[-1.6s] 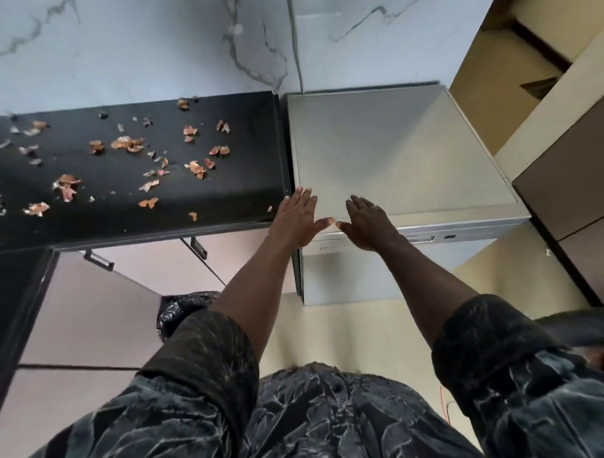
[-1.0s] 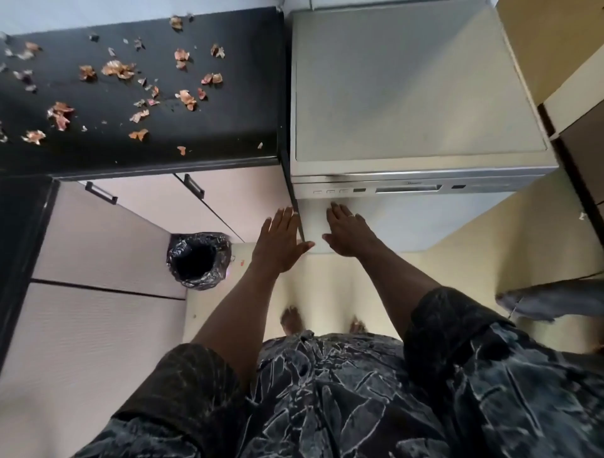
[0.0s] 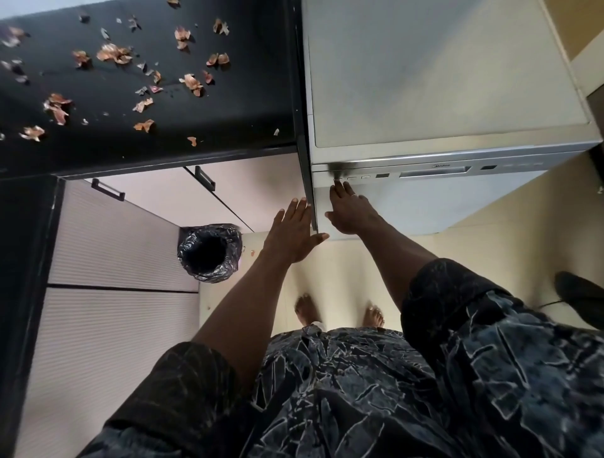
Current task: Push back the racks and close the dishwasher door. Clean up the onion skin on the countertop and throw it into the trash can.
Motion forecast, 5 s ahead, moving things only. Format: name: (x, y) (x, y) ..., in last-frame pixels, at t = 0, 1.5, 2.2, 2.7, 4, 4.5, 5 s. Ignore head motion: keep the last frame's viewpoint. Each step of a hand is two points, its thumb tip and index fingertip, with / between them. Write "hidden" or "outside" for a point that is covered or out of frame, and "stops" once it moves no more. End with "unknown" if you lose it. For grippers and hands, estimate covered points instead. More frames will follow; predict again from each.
left hand: (324, 231)/(306, 202) (369, 261)/(340, 226) (364, 258)/(338, 225) (320, 233)/(293, 203) (133, 127)/(159, 121) (152, 105)/(168, 82) (101, 91)/(123, 75)
right hand: (329, 213)/(336, 187) (380, 250)/(396, 220) (379, 252)/(394, 225) (332, 221)/(343, 193) (229, 119)/(224, 122) (147, 90)/(145, 94) (191, 147)/(183, 147)

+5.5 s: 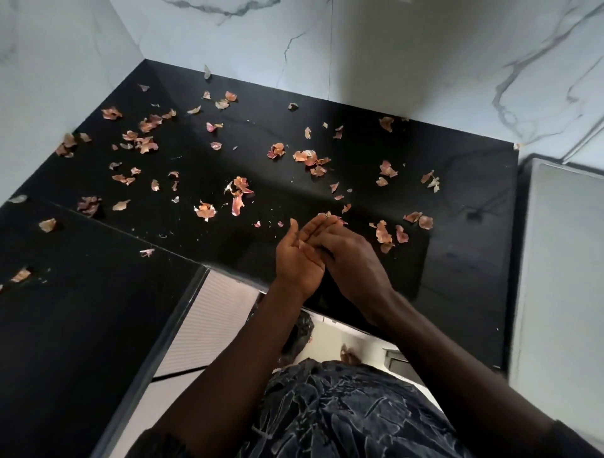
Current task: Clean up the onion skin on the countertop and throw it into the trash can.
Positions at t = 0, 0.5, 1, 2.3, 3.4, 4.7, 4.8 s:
handful of onion skins: hidden (271, 242) (278, 243) (277, 243) stops
left hand: (294, 224)/(328, 223) (260, 212)/(290, 215) (262, 216)/(293, 223) (272, 225)/(291, 229) (271, 224)/(294, 228) (277, 226)/(294, 235) (275, 225)/(293, 234)
right hand: (312, 249)/(305, 246) (312, 265)/(307, 253) (300, 232)/(293, 227) (293, 215)/(288, 206) (286, 230)/(280, 228) (322, 208)/(317, 201) (321, 217)/(316, 208)

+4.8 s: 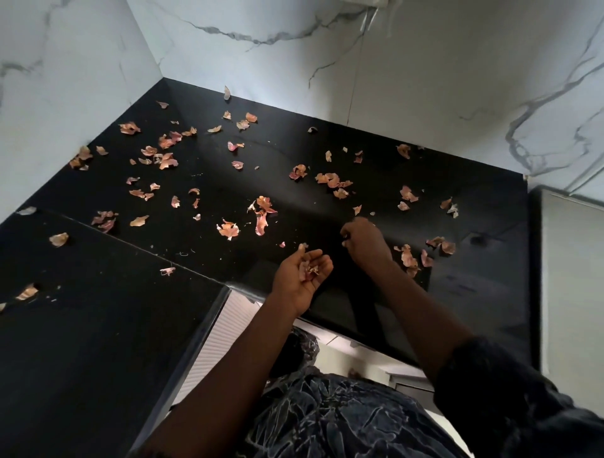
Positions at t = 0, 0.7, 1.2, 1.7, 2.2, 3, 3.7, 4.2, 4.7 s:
handful of onion skins: (309, 270) (306, 273) (305, 270) (307, 268) (307, 265) (311, 275) (301, 272) (318, 275) (338, 276)
left hand: (305, 247)/(324, 256) (302, 248)/(322, 257) (301, 245)/(320, 254) (303, 243)/(323, 253) (303, 241)/(323, 250) (308, 253)/(324, 257) (298, 249)/(317, 256) (314, 253)/(332, 258) (339, 253)/(356, 261)
right hand: (347, 239)/(342, 230) (344, 245)/(338, 237) (340, 250)/(334, 246) (362, 228)/(361, 217) (343, 263)/(339, 246) (314, 260)/(307, 266) (337, 266)/(336, 263) (340, 255)/(334, 256) (413, 252)/(413, 248)

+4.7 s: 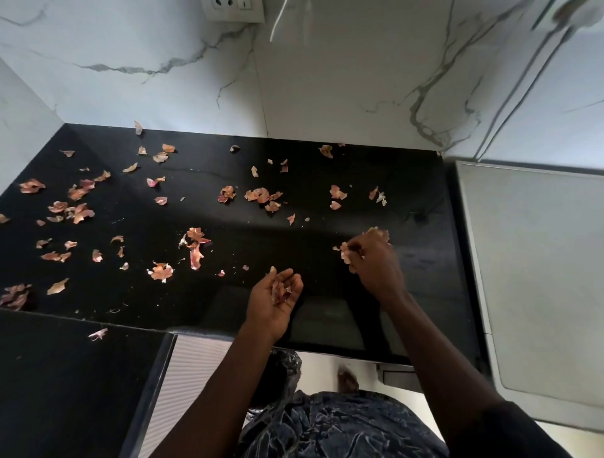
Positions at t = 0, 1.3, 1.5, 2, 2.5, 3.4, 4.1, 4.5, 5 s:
handful of onion skins: (280, 292) (288, 289) (285, 291) (298, 296) (288, 301) (286, 289) (286, 291) (295, 283) (293, 277)
clump of pink onion skin: (346, 253) (343, 250) (340, 258) (330, 269) hidden hidden hidden hidden hidden
brown two-lobed onion skin: (377, 232) (377, 232) (377, 232) (377, 232) (377, 232) (377, 232) (366, 243) hidden hidden
left hand: (277, 269)/(294, 273) (290, 266)/(307, 273) (286, 267)/(303, 274) (295, 270)/(316, 279) (283, 276)/(305, 281) (285, 274)/(299, 273) (285, 273)/(301, 275) (293, 267)/(308, 267) (291, 261)/(307, 263)
right hand: (347, 250)/(348, 245) (342, 243)/(340, 238) (343, 267)/(341, 261) (325, 266)/(323, 261) (320, 272)/(316, 273) (302, 269)/(295, 269) (367, 246)/(363, 243) (299, 270)/(291, 260) (302, 265)/(295, 257)

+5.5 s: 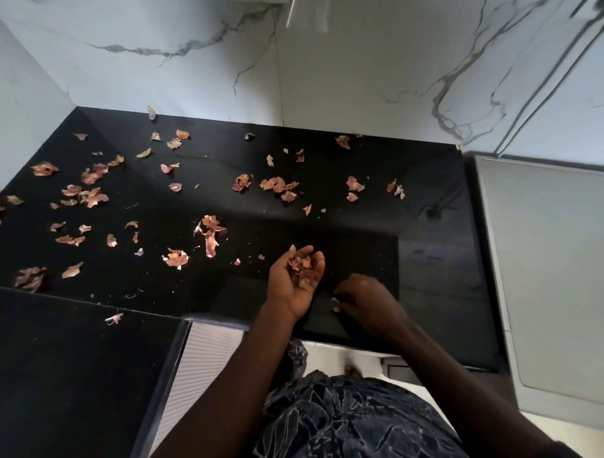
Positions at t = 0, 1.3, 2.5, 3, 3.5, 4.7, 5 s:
handful of onion skins: (302, 269) (261, 275) (291, 262) (307, 253) (318, 256) (310, 260) (306, 268)
left hand: (298, 247)/(315, 249) (256, 254)/(271, 254) (287, 243)/(303, 244) (304, 235)/(319, 233) (318, 238)/(333, 238) (308, 241)/(324, 241) (304, 247)/(321, 248)
right hand: (335, 306)/(335, 295) (312, 237)/(311, 235) (355, 208)/(352, 209) (319, 232)/(311, 231) (405, 192)/(399, 186) (390, 184)/(392, 172) (385, 182)/(378, 186)

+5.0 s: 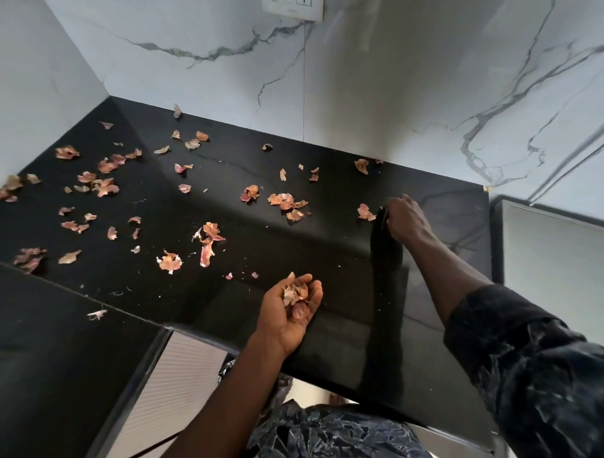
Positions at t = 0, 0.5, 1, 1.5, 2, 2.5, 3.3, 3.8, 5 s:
handful of onion skins: (296, 298) (295, 297) (296, 296) (276, 300) (275, 311) (221, 311) (204, 311) (215, 308) (188, 307)
pink onion skin: (365, 212) (365, 212) (365, 212) (349, 235) (264, 287) hidden hidden hidden hidden
left hand: (298, 275)/(315, 279) (297, 275)/(314, 278) (296, 274)/(312, 276) (273, 277)/(290, 278) (272, 289)/(288, 286) (216, 295)/(233, 291) (196, 298)/(214, 291) (207, 291)/(226, 284) (182, 291)/(201, 284)
right hand: (398, 216)/(390, 219) (376, 243)/(367, 244) (316, 244)/(314, 244) (358, 237)/(353, 244) (271, 295)/(265, 295) (261, 277)/(255, 265) (234, 279)/(228, 276) (225, 273)/(221, 267) (276, 256)/(273, 258)

